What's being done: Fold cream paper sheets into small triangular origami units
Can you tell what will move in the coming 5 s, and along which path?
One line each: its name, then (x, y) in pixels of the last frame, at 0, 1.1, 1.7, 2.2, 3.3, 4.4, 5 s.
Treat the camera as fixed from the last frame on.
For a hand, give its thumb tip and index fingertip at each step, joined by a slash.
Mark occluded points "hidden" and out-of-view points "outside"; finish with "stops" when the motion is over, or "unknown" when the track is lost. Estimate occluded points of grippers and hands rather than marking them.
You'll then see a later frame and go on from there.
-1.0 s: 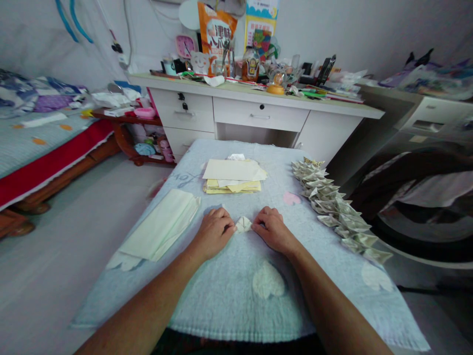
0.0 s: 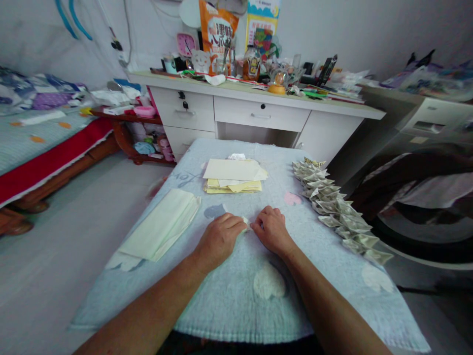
left hand: (239, 230)/(249, 230) (242, 231)/(252, 230) (243, 227)/(247, 230) (241, 226)/(246, 227) (227, 227)/(230, 223) (236, 229)/(248, 227) (235, 230)/(249, 225)
right hand: (252, 224)/(257, 228) (253, 223)/(256, 218) (249, 225)/(250, 212) (250, 226)/(245, 219) (247, 227)/(243, 216) (256, 226)/(258, 202) (265, 222)/(261, 208)

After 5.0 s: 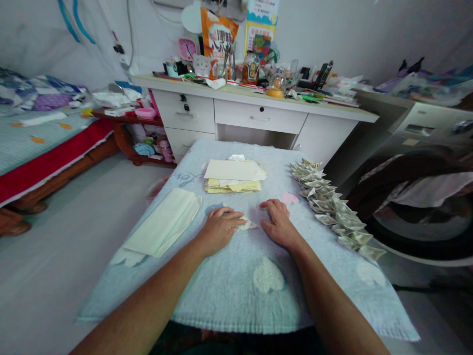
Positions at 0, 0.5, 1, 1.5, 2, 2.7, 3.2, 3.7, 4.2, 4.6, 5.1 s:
small folded cream paper piece: (247, 224) (241, 222) (243, 212) (244, 218) (245, 218) (242, 219) (243, 223) stops
left hand: (235, 228)/(248, 223) (239, 231)/(243, 206) (242, 219)/(243, 209) (244, 223)/(240, 212) (243, 225)/(243, 213) (238, 216)/(240, 210) (244, 228)/(241, 203) (245, 223)/(245, 228) (243, 220)/(241, 217) (239, 221)/(242, 217) (241, 227)/(246, 223)
right hand: (264, 221)/(260, 207) (251, 228)/(248, 219) (249, 222)/(250, 213) (244, 227)/(244, 218) (246, 222)/(248, 216) (251, 224)/(240, 216) (247, 218)/(247, 218) (246, 220)/(248, 223) (244, 224)/(248, 230) (250, 222)/(248, 222) (250, 225)/(245, 221)

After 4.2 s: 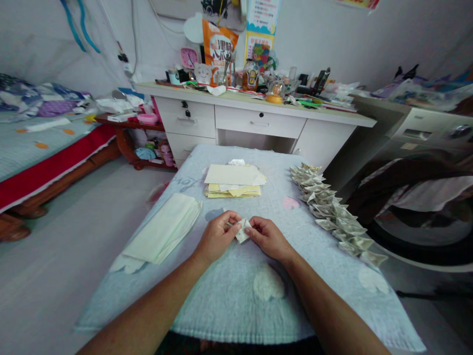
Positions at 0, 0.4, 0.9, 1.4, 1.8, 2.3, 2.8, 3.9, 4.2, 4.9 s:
left hand: (243, 225)/(242, 223) (239, 226)/(243, 222) (241, 232)/(246, 228) (241, 236)/(245, 230) (240, 232)/(244, 232) (239, 232)/(243, 234) (238, 229)/(239, 231) (236, 226)/(234, 229) (230, 221)/(235, 222) (239, 224)/(247, 222)
right hand: (244, 229)/(249, 236) (251, 227)/(248, 227) (250, 230)/(246, 226) (249, 237)/(244, 230) (248, 230)/(244, 233) (250, 230)/(247, 232) (250, 228)/(248, 231) (249, 224)/(252, 227) stops

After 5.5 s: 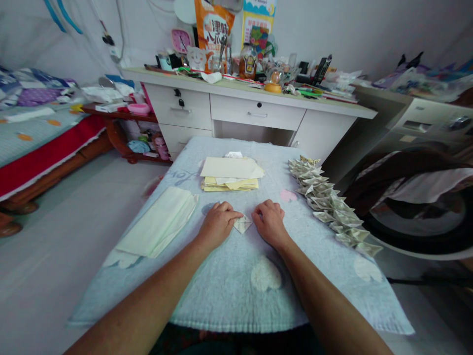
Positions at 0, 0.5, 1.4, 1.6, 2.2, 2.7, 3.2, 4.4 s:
left hand: (235, 218)/(244, 215) (235, 217)/(244, 215) (234, 220)/(244, 209) (235, 219)/(243, 205) (242, 217)/(235, 217) (238, 215)/(236, 214) (234, 225)/(239, 227) (234, 223)/(233, 228)
right hand: (254, 214)/(254, 215) (239, 217)/(249, 206) (244, 222)/(249, 216) (245, 221)/(247, 218) (243, 218)/(245, 219) (244, 220)/(244, 220) (251, 224)/(243, 224) (244, 223)/(244, 225)

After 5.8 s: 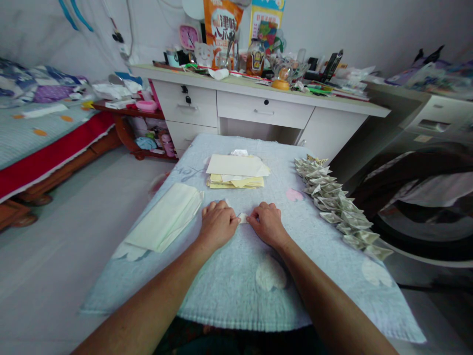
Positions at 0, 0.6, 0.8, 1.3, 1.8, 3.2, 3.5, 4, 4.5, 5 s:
left hand: (239, 219)/(234, 223) (235, 216)/(231, 219) (233, 209)/(238, 209) (241, 218)/(247, 216) (241, 218)/(247, 217) (243, 220)/(247, 217) (244, 221)/(247, 217) (237, 221)/(236, 211) (238, 221)/(238, 216) (239, 221)/(240, 219)
right hand: (248, 216)/(252, 221) (248, 217)/(252, 221) (248, 217)/(253, 222) (253, 216)/(255, 221) (244, 217)/(251, 203) (251, 218)/(249, 195) (251, 219)/(249, 195) (254, 219)/(255, 193) (254, 219)/(254, 195) (246, 224)/(246, 218)

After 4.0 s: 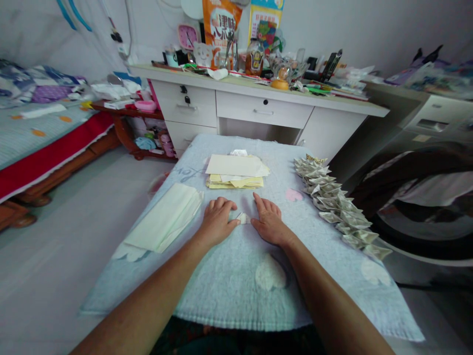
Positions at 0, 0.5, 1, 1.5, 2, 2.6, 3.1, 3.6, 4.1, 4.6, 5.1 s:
small folded cream paper piece: (243, 219) (244, 218) (244, 220) (245, 216) (246, 214) (250, 216) (246, 214) (243, 218) (242, 222) (241, 215) (241, 209)
left hand: (237, 221)/(236, 211) (238, 221)/(238, 216) (239, 221)/(240, 219) (243, 216)/(242, 222) (243, 214)/(238, 223) (245, 217)/(243, 222) (242, 215)/(243, 212) (240, 221)/(243, 221) (241, 219)/(244, 221) (233, 208)/(233, 209) (230, 200)/(225, 203)
right hand: (253, 219)/(254, 193) (254, 219)/(253, 195) (246, 224)/(245, 219) (245, 218)/(246, 222) (247, 215)/(252, 227) (242, 220)/(247, 227) (247, 218)/(253, 226) (248, 219)/(248, 216) (244, 221)/(245, 221) (257, 214)/(255, 216) (256, 209)/(256, 212)

